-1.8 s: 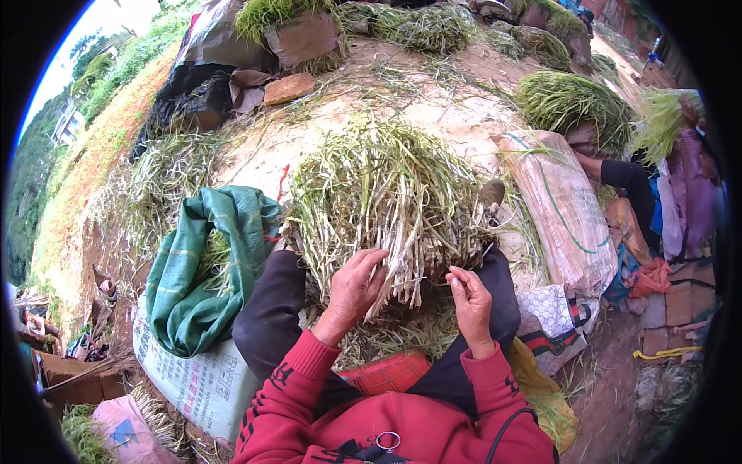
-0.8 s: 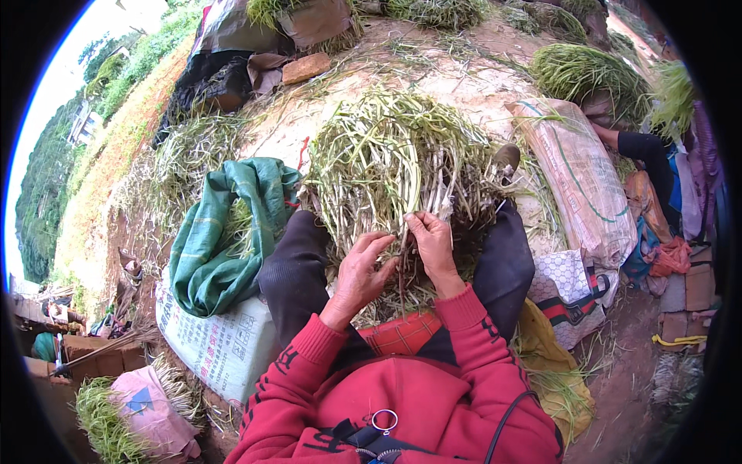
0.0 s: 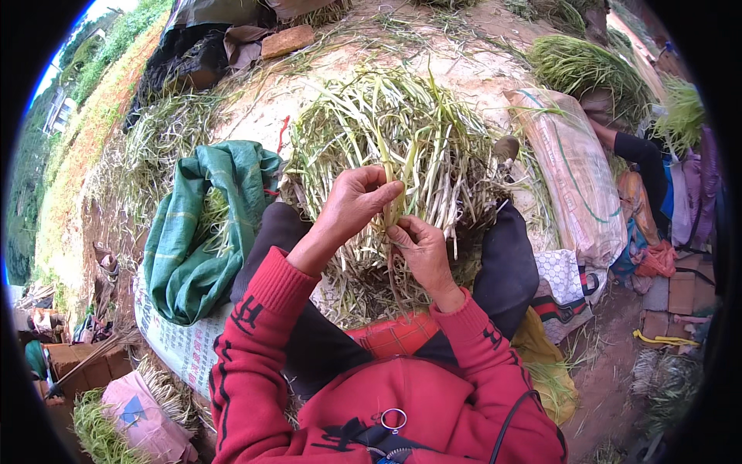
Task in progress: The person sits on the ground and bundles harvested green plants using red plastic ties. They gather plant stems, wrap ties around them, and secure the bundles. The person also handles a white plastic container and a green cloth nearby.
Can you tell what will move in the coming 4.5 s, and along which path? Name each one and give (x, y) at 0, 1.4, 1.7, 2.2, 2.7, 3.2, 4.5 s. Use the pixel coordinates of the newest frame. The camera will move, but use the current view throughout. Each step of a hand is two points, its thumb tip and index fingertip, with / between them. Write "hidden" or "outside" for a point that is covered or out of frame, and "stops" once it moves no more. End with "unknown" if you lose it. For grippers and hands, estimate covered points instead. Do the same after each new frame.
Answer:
bunch of pale green plant stalks: (391, 195) (307, 239) (310, 238) (272, 242) (309, 228) (262, 241) (318, 251)
left hand: (399, 186)/(393, 194) (285, 215)/(299, 211) (283, 222)/(297, 216) (246, 231)/(253, 221) (299, 227)/(319, 213) (279, 241)/(292, 236) (331, 278)/(335, 270)
right hand: (389, 228)/(386, 222) (317, 248)/(316, 243) (345, 248)/(345, 249) (408, 313)/(409, 307) (356, 282)/(349, 271) (425, 252)/(431, 248) (328, 152)/(333, 158)

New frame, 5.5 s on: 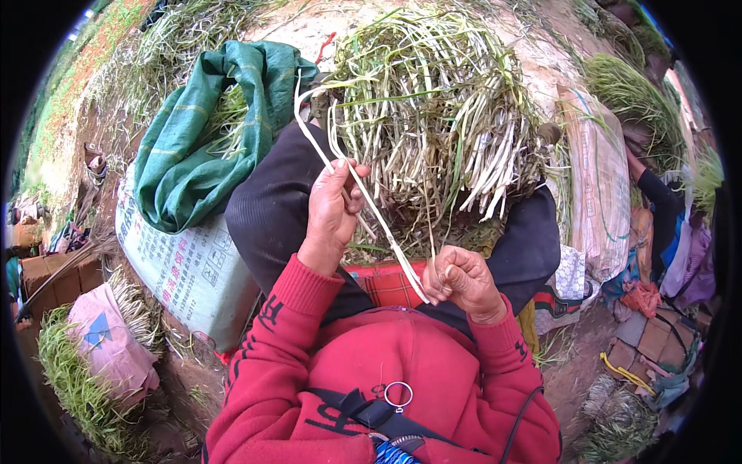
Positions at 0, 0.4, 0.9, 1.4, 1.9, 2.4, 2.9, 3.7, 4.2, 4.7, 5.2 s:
bunch of pale green plant stalks: (348, 172) (314, 173) (360, 184) (363, 198) (369, 208) (322, 154) (377, 223) (367, 226) (473, 106) (422, 73) (308, 139)
left hand: (343, 161)/(352, 164) (310, 159)/(316, 160) (376, 200)/(377, 198) (376, 216)/(377, 216) (378, 231)/(384, 233) (338, 160)/(346, 156) (397, 237)/(398, 237) (386, 251)/(394, 247) (488, 101)/(494, 111) (411, 58)/(420, 63) (330, 135)/(332, 141)
right hand: (455, 268)/(448, 279) (663, 333)/(658, 338) (401, 189)/(385, 164) (394, 199)/(381, 184) (391, 208)/(390, 200) (413, 243)/(412, 234) (412, 209)/(406, 186) (393, 234)/(387, 228) (502, 105)/(507, 112) (540, 87)/(538, 86) (552, 88)/(550, 74)

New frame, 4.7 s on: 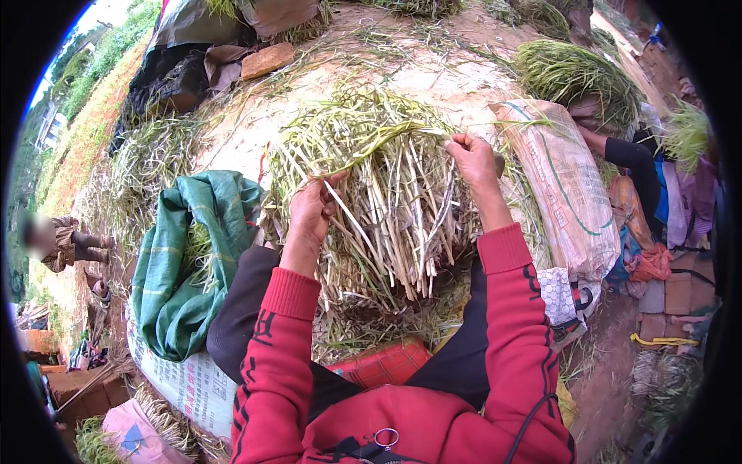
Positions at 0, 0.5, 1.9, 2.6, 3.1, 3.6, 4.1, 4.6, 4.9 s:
bunch of pale green plant stalks: (327, 186) (246, 288) (265, 329) (337, 292) (326, 323) (310, 337) (279, 351) (319, 353) (326, 354)
left hand: (316, 171)/(325, 173) (261, 280)/(265, 284) (275, 325)/(278, 317) (353, 291)/(359, 291) (343, 333)/(349, 343) (309, 338)/(314, 344) (284, 350)/(297, 349) (330, 358)/(334, 356) (337, 356)/(342, 357)
right hand: (448, 142)/(447, 140) (437, 158)/(433, 141) (384, 260)/(380, 253) (382, 297)/(393, 290) (348, 343)/(346, 345) (376, 323)/(379, 323) (340, 357)/(340, 345) (346, 366)/(344, 363) (346, 362)/(348, 361)

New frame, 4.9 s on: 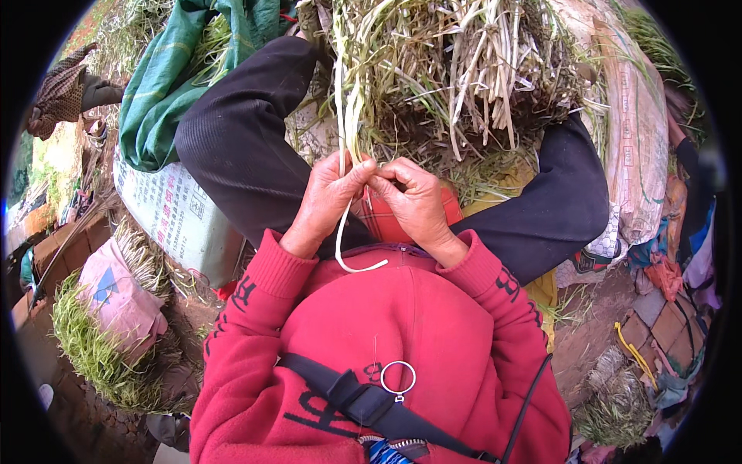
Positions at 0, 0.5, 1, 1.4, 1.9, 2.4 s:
bunch of pale green plant stalks: (351, 157) (313, 143) (303, 138) (157, 78) (324, 28) (445, 3)
left hand: (368, 161)/(372, 166) (318, 130)/(332, 138) (305, 125)/(319, 135) (142, 77)/(164, 68) (354, 18)/(358, 26) (469, 10)/(464, 24)
right hand: (375, 176)/(377, 176) (595, 202)/(585, 204) (456, 145)/(448, 125) (415, 207)/(409, 193) (462, 28)/(477, 38) (451, 42)/(450, 49)

